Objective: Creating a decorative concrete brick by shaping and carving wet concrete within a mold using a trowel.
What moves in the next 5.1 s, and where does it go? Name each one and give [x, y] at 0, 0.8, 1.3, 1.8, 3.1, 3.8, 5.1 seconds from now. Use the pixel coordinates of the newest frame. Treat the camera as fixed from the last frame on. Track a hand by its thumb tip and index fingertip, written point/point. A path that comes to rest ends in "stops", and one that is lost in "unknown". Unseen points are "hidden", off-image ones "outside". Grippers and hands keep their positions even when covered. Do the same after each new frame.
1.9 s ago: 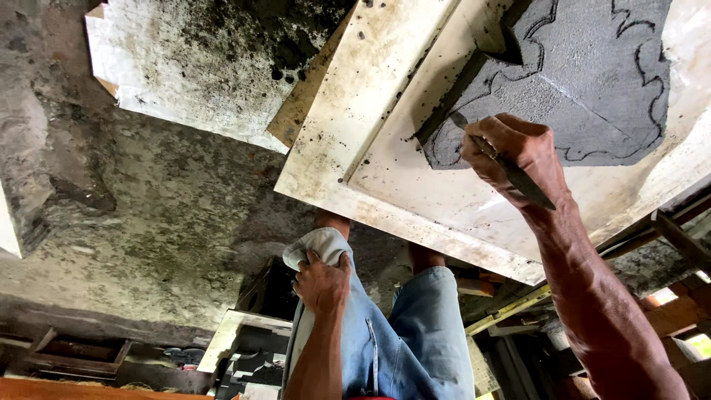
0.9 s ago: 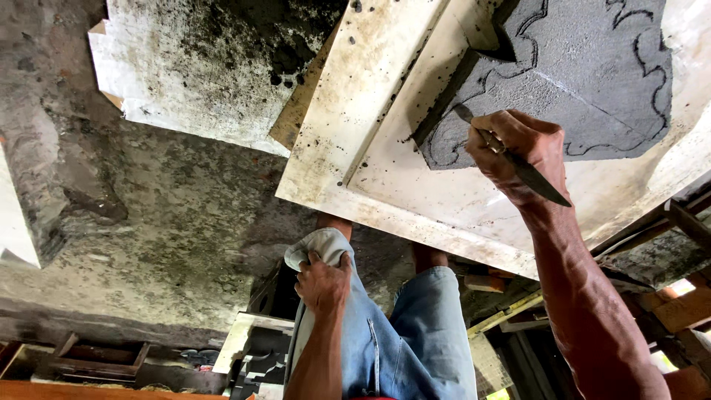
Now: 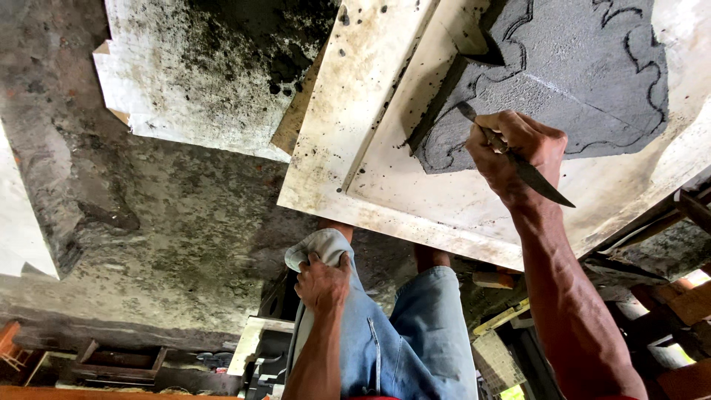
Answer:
double-ended metal carving trowel: [512, 154] [522, 154] [528, 158] [540, 140] [519, 130] [514, 152] [507, 117]
angular wet concrete offcut: hidden hidden hidden hidden [469, 74] [469, 74] [401, 44]
left hand: [346, 257]/[319, 262] [346, 254]/[319, 259] [345, 254]/[318, 260] [346, 252]/[314, 253] [344, 253]/[317, 258] [344, 252]/[313, 253] [398, 65]/[384, 34]
right hand: [482, 128]/[478, 127] [490, 125]/[490, 121] [497, 131]/[498, 128] [523, 104]/[518, 105] [500, 103]/[497, 98] [493, 119]/[486, 118] [463, 84]/[457, 93]

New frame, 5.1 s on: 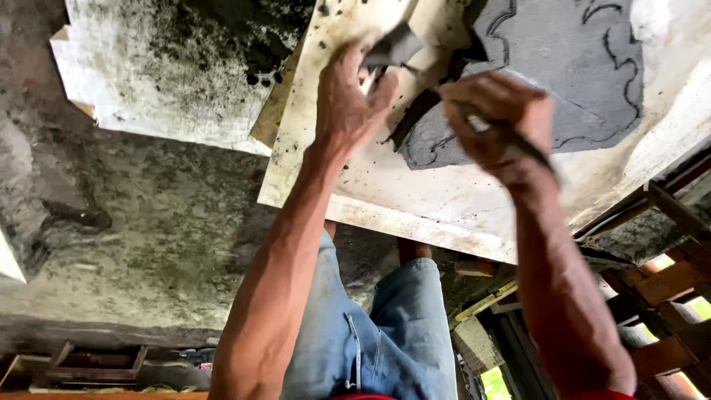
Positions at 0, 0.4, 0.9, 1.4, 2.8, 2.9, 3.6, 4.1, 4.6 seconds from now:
double-ended metal carving trowel: [500, 126] [568, 164] [530, 256] [468, 284] [462, 166] [461, 169] [452, 180] [447, 186] [445, 198]
angular wet concrete offcut: [393, 48] [396, 28] outside hidden hidden hidden hidden hidden hidden
left hand: [390, 68]/[375, 36] [397, 59]/[409, 3] outside [357, 198]/[371, 213] [347, 273]/[315, 252] [348, 273]/[316, 252] [370, 229]/[360, 210] [385, 169]/[393, 149] [389, 166]/[395, 145]
right hand: [457, 92]/[451, 101] [546, 156]/[540, 166] [490, 229]/[490, 223] [439, 256]/[441, 249] [448, 146]/[448, 147] [445, 149]/[445, 151] [438, 160]/[434, 160] [432, 164]/[428, 161] [431, 172]/[424, 173]

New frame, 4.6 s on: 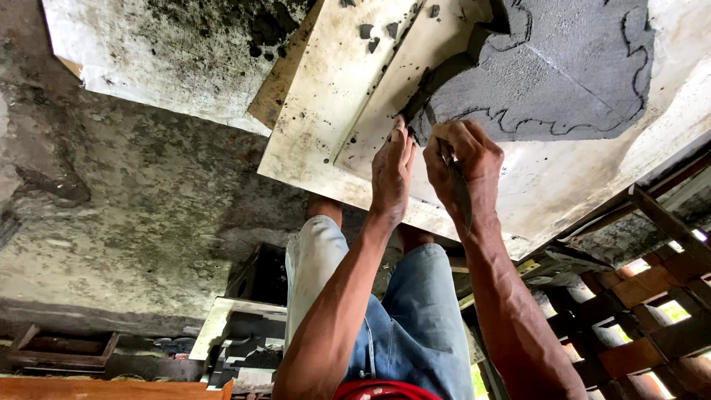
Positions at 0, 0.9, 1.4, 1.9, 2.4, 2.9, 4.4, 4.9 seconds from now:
double-ended metal carving trowel: [451, 164] [445, 178] [443, 186] [441, 190] [438, 193] [437, 193] [490, 127] [480, 133]
crumbly wet concrete offcut: [413, 119] [413, 119] [413, 119] [413, 119] [413, 119] [406, 123] [358, 86] [358, 86]
left hand: [395, 131]/[400, 115] [396, 134]/[401, 118] [397, 137]/[400, 120] [404, 147]/[397, 118] [395, 134]/[400, 118] [391, 135]/[396, 118] [325, 251]/[303, 234] [330, 245]/[304, 228]
right hand: [438, 137]/[431, 136] [434, 149]/[428, 152] [433, 157]/[427, 159] [433, 163]/[427, 162] [432, 170]/[425, 170] [429, 177]/[424, 175] [486, 98]/[481, 99] [474, 102]/[469, 101]

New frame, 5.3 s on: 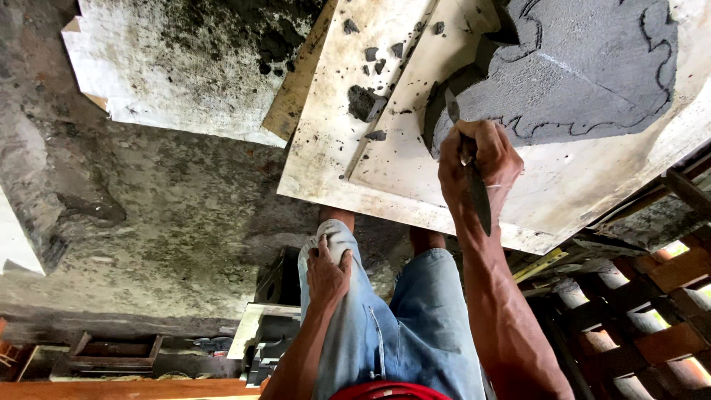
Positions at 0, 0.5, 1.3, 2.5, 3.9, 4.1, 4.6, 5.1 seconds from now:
double-ended metal carving trowel: [469, 159] [456, 176] [452, 199] [538, 207] [496, 146] [496, 144] [505, 142] [512, 141]
left hand: [350, 253]/[323, 237] [351, 252]/[325, 238] [359, 254]/[332, 240] [393, 256]/[373, 248] [380, 247]/[351, 238] [380, 247]/[350, 237] [377, 245]/[349, 235] [373, 243]/[345, 232]
right hand: [462, 130]/[456, 133] [449, 147]/[446, 154] [444, 169]/[439, 173] [501, 189]/[500, 193] [461, 127]/[460, 137] [463, 124]/[461, 133] [465, 121]/[465, 125] [469, 117]/[475, 121]

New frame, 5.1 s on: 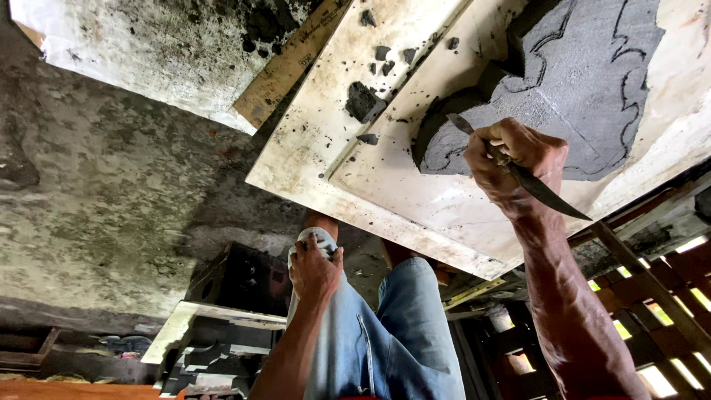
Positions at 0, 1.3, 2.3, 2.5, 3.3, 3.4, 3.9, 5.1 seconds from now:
double-ended metal carving trowel: [512, 167] [534, 163] [516, 177] [550, 174] [547, 144] [547, 141] [491, 260] [502, 260]
left hand: [340, 250]/[311, 235] [336, 248]/[307, 230] [333, 246]/[305, 230] [332, 245]/[305, 228] [331, 244]/[304, 230] [331, 244]/[304, 230] [377, 226]/[378, 219] [377, 268]/[357, 259]
right hand: [474, 136]/[479, 141] [504, 130]/[502, 137] [493, 140]/[491, 140] [523, 132]/[522, 136] [521, 116]/[513, 121] [520, 115]/[512, 120] [456, 234]/[456, 234] [477, 232]/[477, 235]

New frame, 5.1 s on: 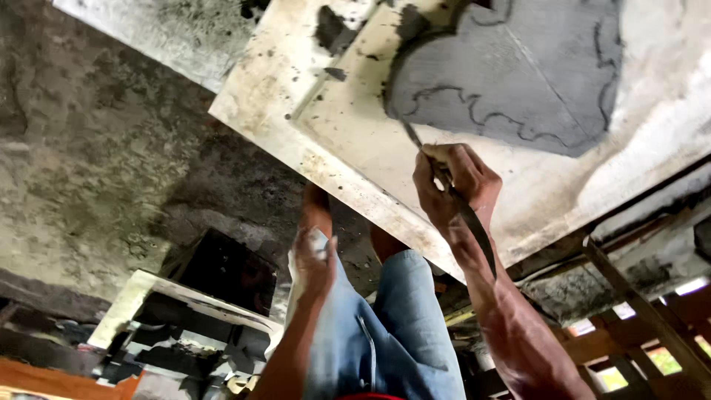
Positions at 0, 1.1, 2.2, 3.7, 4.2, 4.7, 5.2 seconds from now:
double-ended metal carving trowel: [449, 187] [412, 135] [408, 138] [412, 165] [389, 180] [398, 164] [388, 131]
flat wet concrete offcut: hidden [387, 101] [387, 101] [385, 100] [364, 94] [316, 94] [316, 94]
left hand: [337, 237]/[318, 227] [360, 116]/[387, 115] [353, 114]/[384, 116] [353, 113]/[386, 116] [333, 109]/[370, 109] [362, 125]/[383, 127] [349, 102]/[363, 117]
right hand: [424, 155]/[422, 155] [398, 107]/[391, 109] [393, 109]/[387, 110] [398, 139]/[393, 146] [378, 149]/[369, 154] [385, 132]/[379, 131] [380, 101]/[376, 99]

